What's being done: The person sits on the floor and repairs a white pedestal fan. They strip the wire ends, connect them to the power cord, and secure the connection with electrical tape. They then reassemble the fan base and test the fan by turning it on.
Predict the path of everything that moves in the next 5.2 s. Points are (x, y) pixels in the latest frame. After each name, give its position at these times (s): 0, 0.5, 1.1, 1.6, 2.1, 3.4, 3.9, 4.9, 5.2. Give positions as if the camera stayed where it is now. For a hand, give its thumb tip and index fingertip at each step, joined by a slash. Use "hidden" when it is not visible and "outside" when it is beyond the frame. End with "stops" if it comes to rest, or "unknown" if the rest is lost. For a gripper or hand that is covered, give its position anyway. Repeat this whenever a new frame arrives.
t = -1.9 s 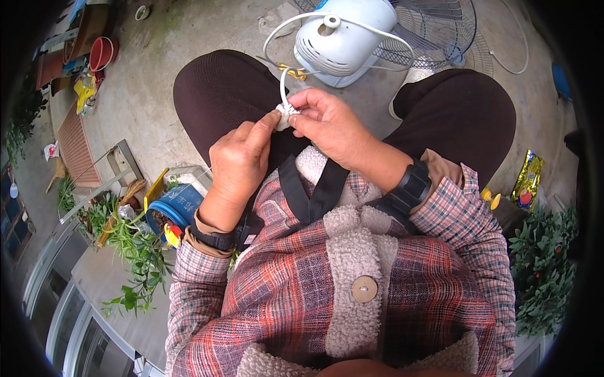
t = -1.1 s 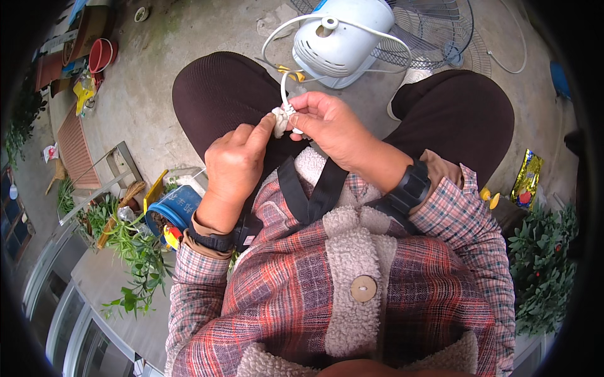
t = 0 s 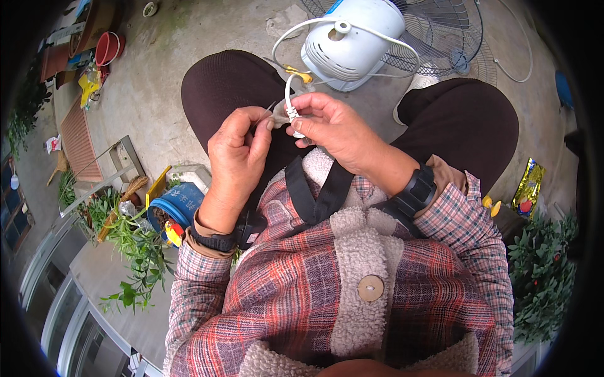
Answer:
dirty white rag: (279, 116) (297, 101) (288, 121) (289, 121) (291, 124) (299, 96) (288, 121) stops
thin metal wire: (273, 108) (287, 120) (242, 147) (208, 171) (205, 173) (219, 167) (215, 168) (209, 171) (209, 171)
left hand: (267, 121)/(266, 117) (285, 126)/(288, 114) (270, 135)/(275, 126) (268, 136)/(277, 123) (269, 141)/(277, 123) (285, 123)/(286, 115) (271, 129)/(277, 116) (272, 134)/(284, 118) (272, 136)/(283, 118)

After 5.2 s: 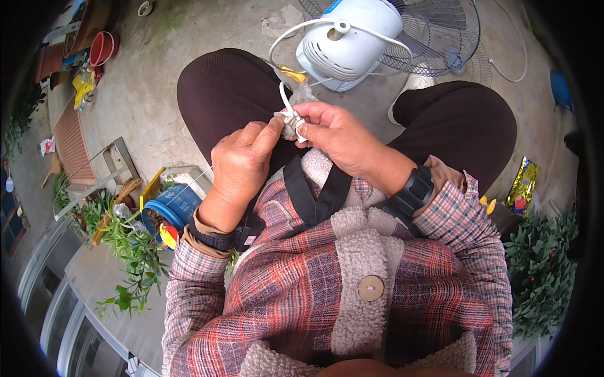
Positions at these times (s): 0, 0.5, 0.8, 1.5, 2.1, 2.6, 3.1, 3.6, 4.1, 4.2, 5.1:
white power cord with plug: (286, 101) (288, 101) (289, 101) (285, 100) (290, 98) (288, 97) (302, 92) (295, 95) (314, 87) (322, 85) (371, 60)
dirty white rag: (288, 124) (289, 126) (291, 127) (287, 127) (286, 120) (290, 121) (289, 114) (288, 112) (297, 104) (300, 100) (326, 121)
thin metal wire: (206, 172) (207, 169) (208, 167) (240, 141) (271, 118) hidden hidden hidden (282, 92) (302, 72) (341, 52)
left hand: (269, 136)/(280, 118) (270, 136)/(284, 114) (269, 134)/(284, 114) (271, 129)/(281, 113) (259, 129)/(267, 116) (273, 130)/(286, 113) (270, 126)/(278, 112) (287, 118)/(281, 103) (295, 99)/(298, 78) (311, 88)/(308, 72) (352, 65)/(338, 73)
right hand: (295, 126)/(281, 117) (297, 125)/(281, 112) (298, 122)/(284, 110) (297, 123)/(280, 110) (301, 118)/(285, 107) (301, 120)/(285, 107) (311, 111)/(295, 93) (304, 117)/(287, 104) (334, 100)/(314, 89) (352, 90)/(326, 78) (406, 46)/(381, 52)

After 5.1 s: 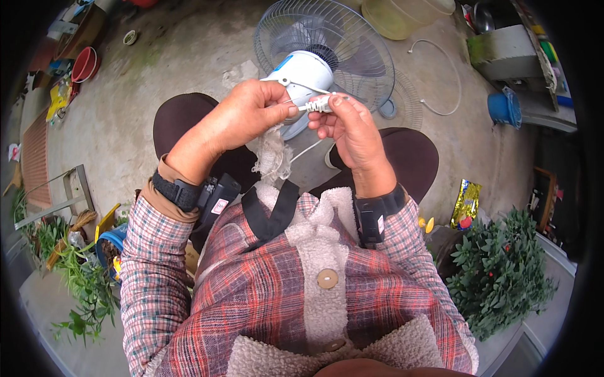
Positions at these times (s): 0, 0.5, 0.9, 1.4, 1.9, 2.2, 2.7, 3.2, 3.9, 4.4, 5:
white power cord with plug: (307, 107) (276, 126) (275, 137) (270, 132) (281, 119) (260, 142) (258, 124) (261, 117) (291, 129) (272, 145) (270, 133)
dirty white rag: (272, 156) (262, 162) hidden hidden hidden (266, 127) (269, 142) (272, 155) (274, 148) (257, 141) (247, 146)
thin metal wire: (286, 102) (260, 114) (266, 131) (266, 125) (238, 134) (181, 149) (179, 139) (179, 132) (188, 156) hidden hidden
left hand: (293, 111)/(283, 118) (266, 123)/(262, 121) (269, 135)/(270, 132) (257, 134)/(269, 121) (231, 140)/(233, 131) (249, 142)/(249, 136) (241, 123)/(246, 116) (247, 115)/(248, 108) (270, 141)/(264, 120) (259, 149)/(264, 134) (253, 126)/(250, 119)
right hand: (332, 95)/(315, 101) (293, 126)/(280, 128) (279, 142)/(270, 139) (270, 148)/(264, 140) (284, 138)/(283, 128) (276, 150)/(265, 147) (292, 170)/(284, 165) (287, 164)/(287, 164) (287, 144)/(280, 149) (276, 162)/(264, 172) (288, 144)/(288, 133)

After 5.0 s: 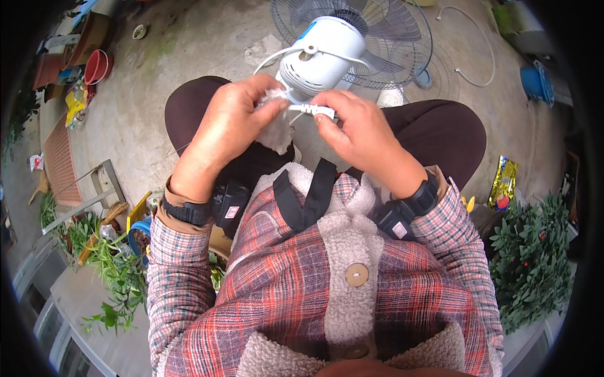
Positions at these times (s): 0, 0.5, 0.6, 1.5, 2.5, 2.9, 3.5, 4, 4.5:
white power cord with plug: (299, 108) (300, 124) (298, 122) (291, 101) (294, 97) (299, 95) (297, 99) (293, 105) (295, 99)
dirty white rag: (275, 124) (302, 111) (304, 106) (301, 113) (302, 110) stops
thin metal wire: hidden (291, 115) (290, 112) (220, 168) (220, 172) (290, 123) hidden hidden hidden
left hand: (280, 102)/(275, 94) (294, 123)/(296, 117) (292, 121)/(293, 113) (287, 131)/(293, 118) (282, 132)/(290, 113) (286, 130)/(299, 110) (292, 125)/(295, 113) (296, 123)/(296, 121) (292, 130)/(299, 118)
right hand: (321, 119)/(319, 106) (305, 126)/(294, 129) (304, 127)/(294, 130) (310, 120)/(305, 113) (314, 115)/(306, 111) (318, 111)/(305, 107) (318, 112)/(304, 109) (309, 119)/(298, 115) (314, 114)/(304, 111)

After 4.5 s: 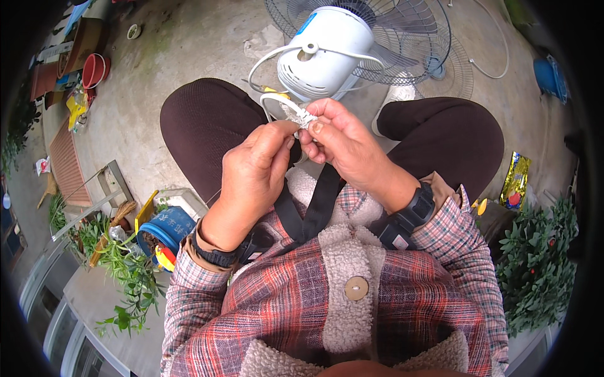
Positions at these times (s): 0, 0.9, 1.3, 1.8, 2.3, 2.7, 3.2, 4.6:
white power cord with plug: (291, 105) (295, 99) (296, 101) (296, 101) (306, 95) (302, 96) stops
thin metal wire: hidden (218, 179) (217, 186) (217, 181) (212, 185) (212, 182) (212, 181) (207, 185)
left hand: (288, 140)/(295, 128) (287, 142)/(301, 118) (286, 142)/(299, 116) (282, 143)/(298, 118) (274, 138)/(286, 113) (283, 130)/(291, 112) (281, 138)/(294, 117) (282, 140)/(293, 117)
right hand: (312, 122)/(302, 117) (315, 120)/(305, 112) (311, 128)/(308, 109) (315, 124)/(310, 114) (326, 113)/(316, 105) (327, 110)/(308, 108) (325, 112)/(309, 109) (326, 114)/(306, 113)

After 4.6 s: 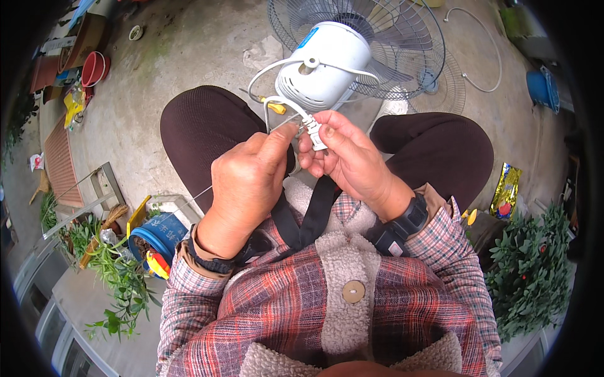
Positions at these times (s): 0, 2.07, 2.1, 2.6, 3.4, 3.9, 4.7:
white power cord with plug: (299, 110) (225, 83) (226, 85) (262, 72) (276, 117) (296, 128) (300, 69)
thin metal wire: (208, 189) (129, 98) (129, 94) (162, 77) (183, 79) hidden hidden
left hand: (281, 149)/(294, 127) (205, 71)/(206, 65) (200, 65)/(201, 59) (215, 60)/(224, 55) (231, 78)/(240, 74) (259, 126)/(260, 123) (317, 126)/(319, 119)
right hand: (325, 126)/(306, 124) (364, 106)/(365, 102) (367, 99)/(371, 99) (360, 74)/(358, 61) (349, 71)/(343, 66) (341, 67)/(328, 62) (309, 73)/(293, 67)

